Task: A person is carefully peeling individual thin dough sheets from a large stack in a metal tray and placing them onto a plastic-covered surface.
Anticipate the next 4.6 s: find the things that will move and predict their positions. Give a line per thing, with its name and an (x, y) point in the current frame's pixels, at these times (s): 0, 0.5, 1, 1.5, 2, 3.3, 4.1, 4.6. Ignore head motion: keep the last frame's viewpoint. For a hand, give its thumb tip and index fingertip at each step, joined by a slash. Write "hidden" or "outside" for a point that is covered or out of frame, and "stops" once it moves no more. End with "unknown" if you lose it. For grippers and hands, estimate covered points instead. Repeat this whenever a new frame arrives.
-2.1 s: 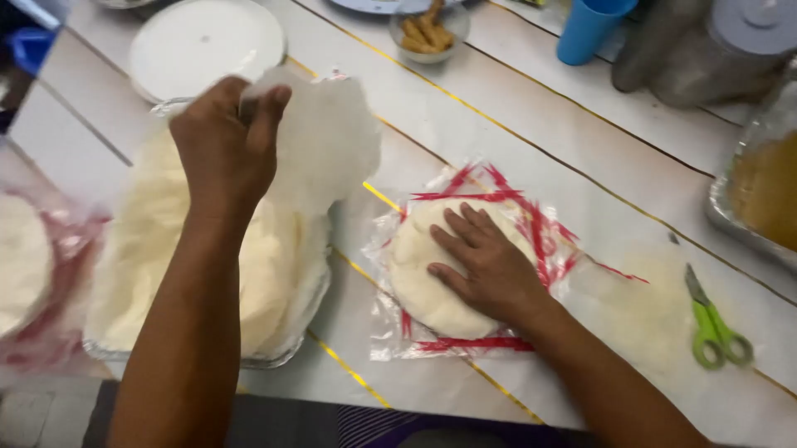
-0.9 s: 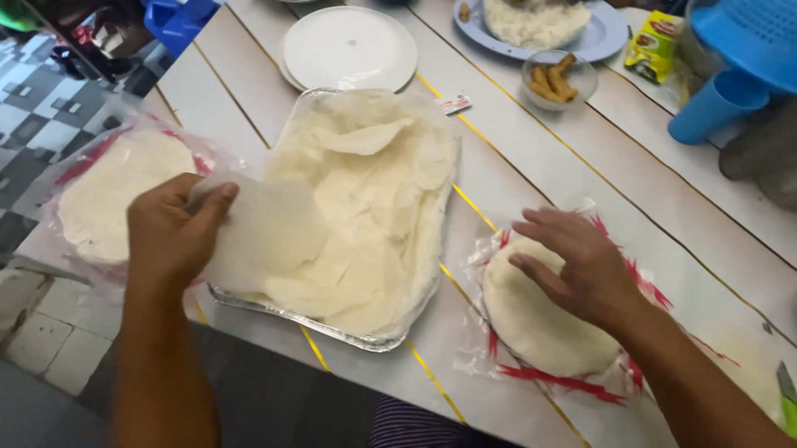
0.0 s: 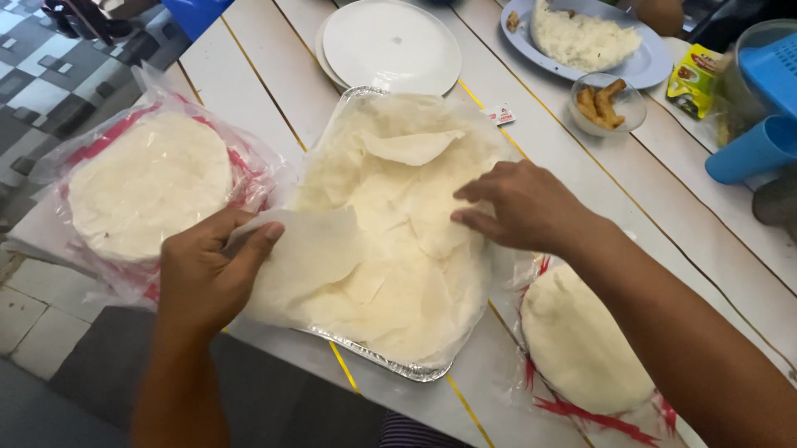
thin translucent dough sheet: (303, 259) (295, 265) (296, 267) (301, 272) (332, 260) (378, 206) (421, 225) (413, 223)
left hand: (278, 219)/(274, 234) (262, 241)/(253, 239) (268, 243)/(263, 248) (274, 241)/(270, 255) (315, 209)/(303, 234) (370, 172)/(363, 174) (410, 176)/(405, 185) (374, 186)/(379, 193)
right hand: (462, 218)/(462, 200) (451, 176)/(447, 171) (448, 142)/(422, 115) (445, 147)/(428, 112) (457, 192)/(429, 147) (480, 238)/(471, 230) (450, 238)/(446, 195) (469, 204)/(466, 200)

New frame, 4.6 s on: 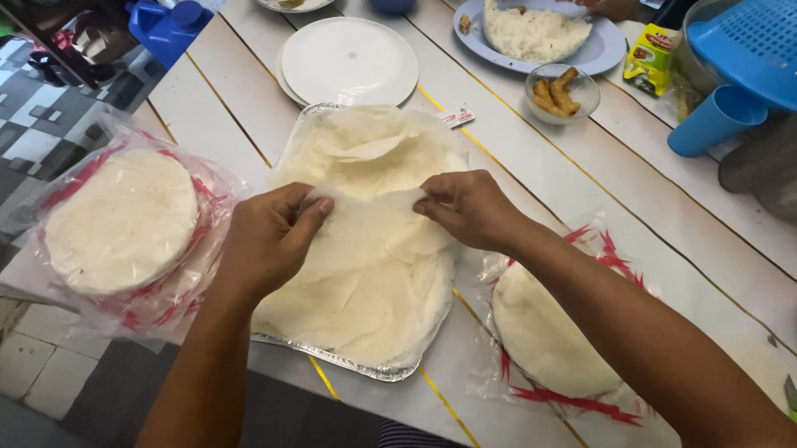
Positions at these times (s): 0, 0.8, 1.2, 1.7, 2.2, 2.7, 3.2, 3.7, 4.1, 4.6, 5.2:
thin translucent dough sheet: (367, 234) (362, 242) (371, 224) (370, 228) (409, 237) (424, 244) (413, 262) (408, 266) (413, 263) (415, 266) hidden
foil tray of dough sheets: (355, 243) (355, 243) (355, 243) (355, 243) (355, 243) (355, 243) (355, 243) (355, 243) (355, 243) (348, 237) (337, 256)
left hand: (320, 204)/(327, 210) (307, 225)/(315, 224) (319, 237)/(321, 236) (333, 219)/(331, 225) (399, 229)/(390, 235) (432, 283)/(420, 290) (431, 309)/(424, 281) (426, 320)/(414, 292) (423, 331)/(404, 304) (429, 395)/(400, 321) (383, 409)/(377, 355)
right hand: (424, 210)/(421, 206) (413, 202)/(406, 196) (417, 184)/(406, 179) (415, 199)/(369, 186) (432, 230)/(425, 198) (454, 213)/(441, 217) (415, 246)/(407, 224) (394, 269)/(393, 234) (389, 222)/(411, 224) (392, 170)/(371, 151) (395, 177)/(380, 139)

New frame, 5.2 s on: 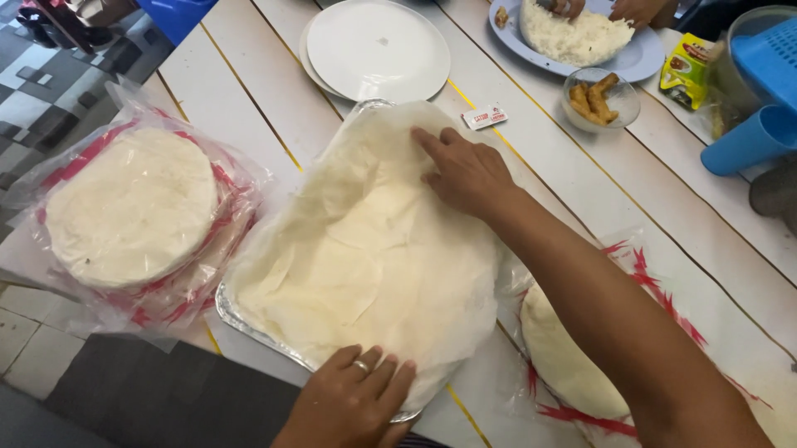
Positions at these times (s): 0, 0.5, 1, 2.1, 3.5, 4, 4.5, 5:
foil tray of dough sheets: (369, 255) (373, 257) (373, 254) (370, 253) (380, 258) (384, 251) (379, 257) (387, 262)
left hand: (419, 423)/(410, 364) outside/(467, 340) (471, 446)/(462, 340) (464, 434)/(462, 343) unknown
right hand: (430, 174)/(416, 131) (434, 165)/(420, 128) (459, 139)/(438, 127) (439, 155)/(424, 119) (468, 161)/(459, 124) (464, 167)/(472, 115) (459, 231)/(452, 192) (453, 245)/(442, 216)

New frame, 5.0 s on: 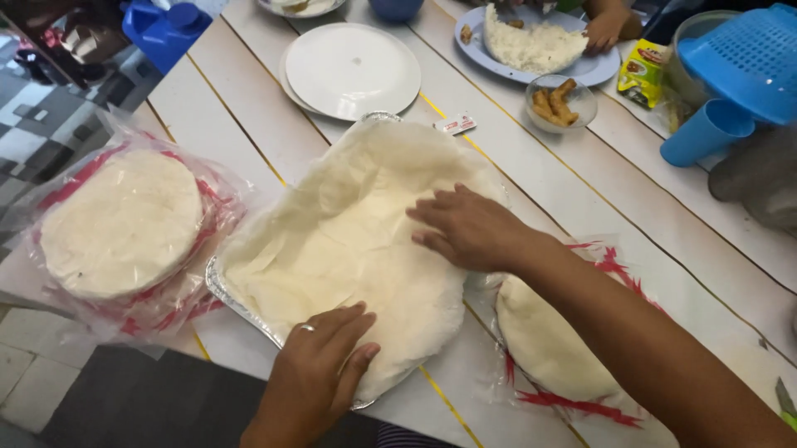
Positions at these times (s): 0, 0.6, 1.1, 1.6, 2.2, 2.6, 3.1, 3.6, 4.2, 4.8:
foil tray of dough sheets: (357, 255) (360, 248) (360, 238) (370, 235) stops
left hand: (374, 348)/(374, 320) (364, 340)/(346, 313) (340, 330)/(328, 297) (325, 347)/(323, 303) outside/(348, 391) (532, 411)/(522, 375) (551, 403)/(549, 371) (564, 411)/(562, 374) (558, 407)/(557, 372) (554, 382)/(559, 352)
right hand: (418, 236)/(410, 212) (448, 178)/(437, 149) (464, 176)/(460, 134) (523, 211)/(525, 166) (632, 287)/(643, 241) (635, 386)/(641, 315) (611, 398)/(625, 338) (593, 406)/(600, 367) (592, 384)/(604, 355) (656, 366)/(656, 331)

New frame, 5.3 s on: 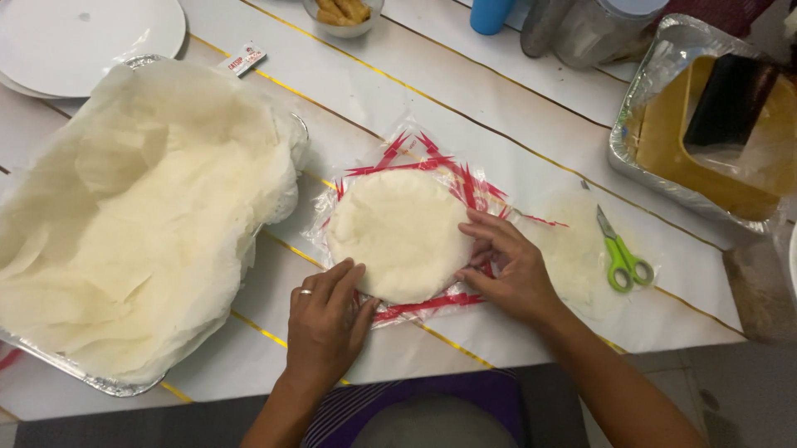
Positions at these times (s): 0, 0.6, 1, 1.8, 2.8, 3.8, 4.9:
thin translucent dough sheet: (401, 235) (399, 234) (400, 228) (386, 205) (401, 227) (357, 175) (322, 170)
left hand: (373, 299)/(361, 270) (373, 306)/(353, 277) (367, 268)/(360, 239) (338, 229)/(342, 219) (366, 270)/(374, 259) (321, 185)/(299, 165) (277, 143)/(270, 152)
right hand: (461, 274)/(462, 228) (453, 242)/(447, 240) (458, 219)/(454, 210) (425, 203)/(425, 184) (429, 198)/(433, 169) (378, 137)/(370, 130) (370, 232)/(369, 219)

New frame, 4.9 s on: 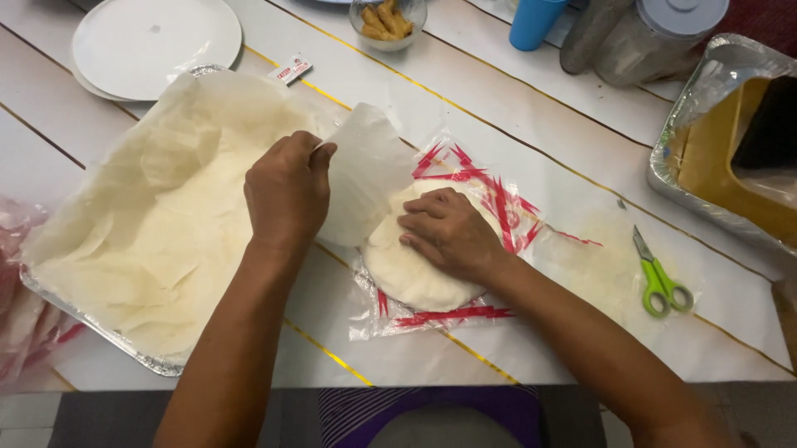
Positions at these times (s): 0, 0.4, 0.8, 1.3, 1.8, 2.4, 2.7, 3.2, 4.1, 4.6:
thin translucent dough sheet: (361, 174) (348, 175) (339, 174) (331, 170) (319, 167) (430, 249) (441, 294) (384, 356) (331, 364) (311, 360)
left hand: (324, 147)/(318, 156) (309, 149)/(302, 157) (301, 143)/(295, 154) (294, 140)/(288, 151) (282, 134)/(274, 147) (389, 244)/(385, 256) (438, 336)/(438, 329) (351, 373)/(308, 315) (307, 396)/(297, 364) (282, 415)/(280, 404)
right hand: (404, 237)/(403, 224) (404, 237)/(403, 225) (405, 237)/(404, 225) (405, 238)/(404, 225) (405, 237)/(403, 226) (422, 247)/(395, 247) (445, 280)/(407, 279) (457, 302)/(374, 304) (359, 373)/(350, 337) (348, 364)/(341, 320)

